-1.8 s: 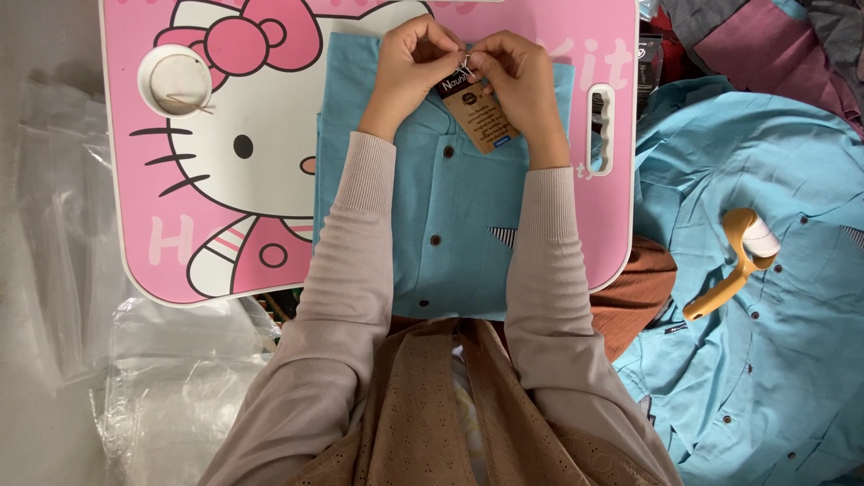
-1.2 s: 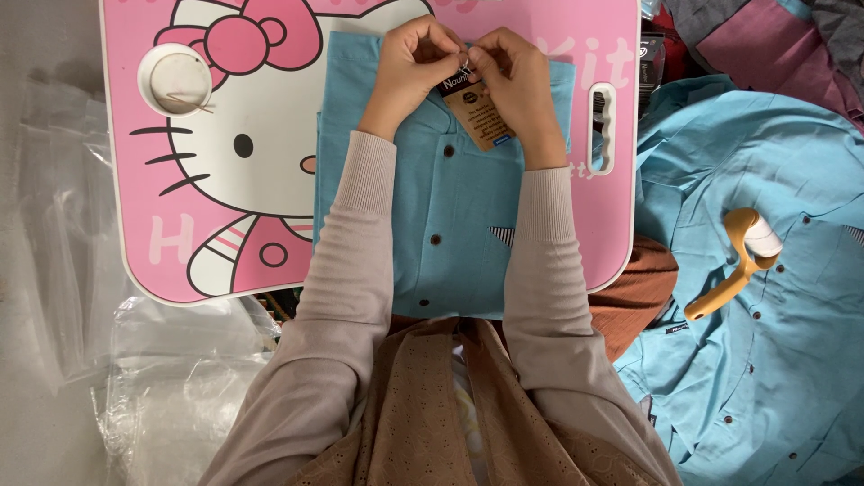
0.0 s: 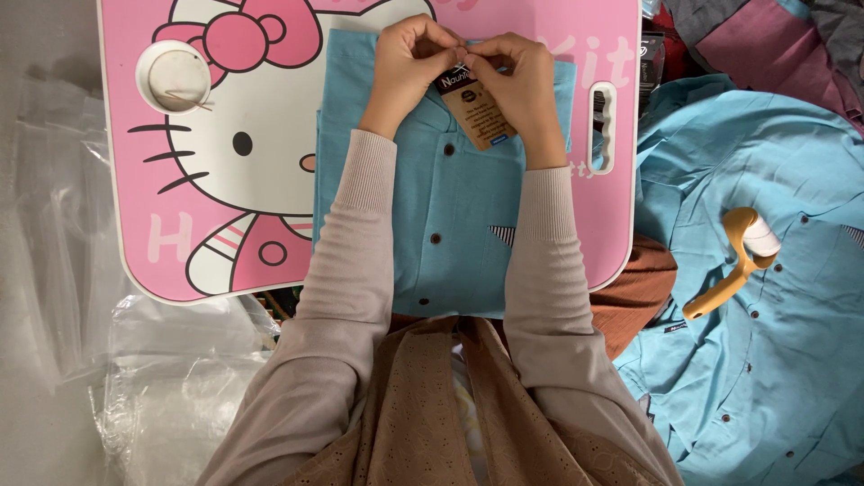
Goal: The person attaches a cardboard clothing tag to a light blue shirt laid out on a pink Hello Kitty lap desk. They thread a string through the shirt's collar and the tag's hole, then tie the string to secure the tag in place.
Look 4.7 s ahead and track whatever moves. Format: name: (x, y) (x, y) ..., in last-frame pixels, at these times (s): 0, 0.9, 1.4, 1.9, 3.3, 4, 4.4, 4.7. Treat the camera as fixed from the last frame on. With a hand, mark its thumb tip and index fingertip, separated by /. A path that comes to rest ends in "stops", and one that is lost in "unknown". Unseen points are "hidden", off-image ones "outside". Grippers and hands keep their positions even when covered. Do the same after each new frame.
right hand: (464, 54)/(464, 53) (478, 61)/(471, 62) (478, 61)/(470, 65) (481, 64)/(474, 70) (473, 63)/(475, 65) (470, 61)/(472, 57) (477, 59)/(476, 58) (483, 59)/(479, 56)

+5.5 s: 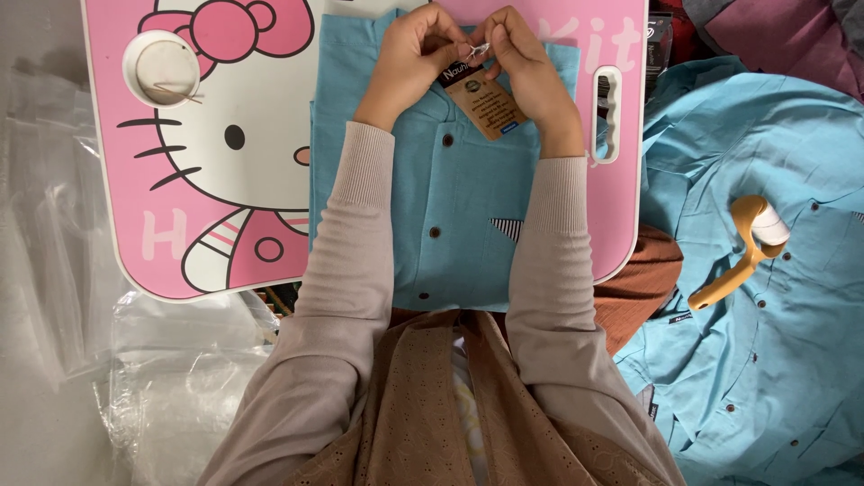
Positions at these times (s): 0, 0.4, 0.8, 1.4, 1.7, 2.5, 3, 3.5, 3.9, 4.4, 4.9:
left hand: (472, 44)/(461, 48) (469, 43)/(461, 47) (471, 44)/(459, 47) (470, 42)/(459, 46) (469, 44)/(459, 46) (464, 39)/(456, 42) (466, 41)/(455, 44) (457, 38)/(455, 41) (457, 38)/(456, 42) (455, 34)/(450, 36) (445, 36)/(450, 32)
right hand: (495, 24)/(484, 42) (464, 50)/(478, 36) (490, 48)/(482, 43) (480, 51)/(484, 37) (499, 46)/(484, 34) (482, 50)/(479, 44) (505, 44)/(485, 47) (479, 43)/(483, 32) (485, 53)/(481, 35) (490, 55)/(480, 41) (492, 60)/(483, 50)

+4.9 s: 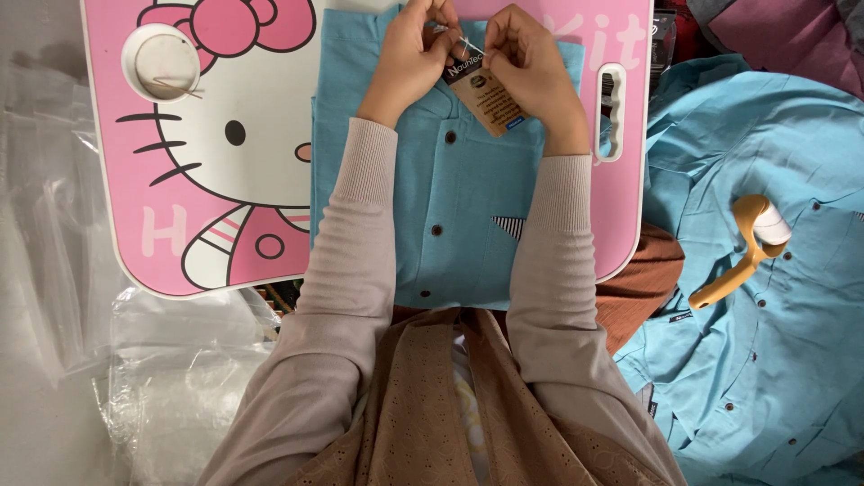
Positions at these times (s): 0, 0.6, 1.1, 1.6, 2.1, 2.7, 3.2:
brown cardboard clothing tag: (490, 100) (489, 99) (497, 12) stops
folded light blue shirt: (448, 167) (448, 167) (448, 167) (455, 157) (454, 121) (453, 127) (443, 136)
thin white string: (467, 45) (464, 41) (463, 37) outside outside stops
left hand: (448, 30)/(453, 26) (441, 27)/(458, 16) (448, 14)/(458, 17) (482, 178)/(441, 107) (484, 132)/(443, 57) (429, 251)/(405, 201) (150, 293)/(107, 286)
right hand: (495, 54)/(486, 44) (518, 34)/(505, 30) (526, 19)/(513, 11) outside (494, 98)/(527, 36) (477, 196)/(502, 138) (467, 204)/(497, 144)

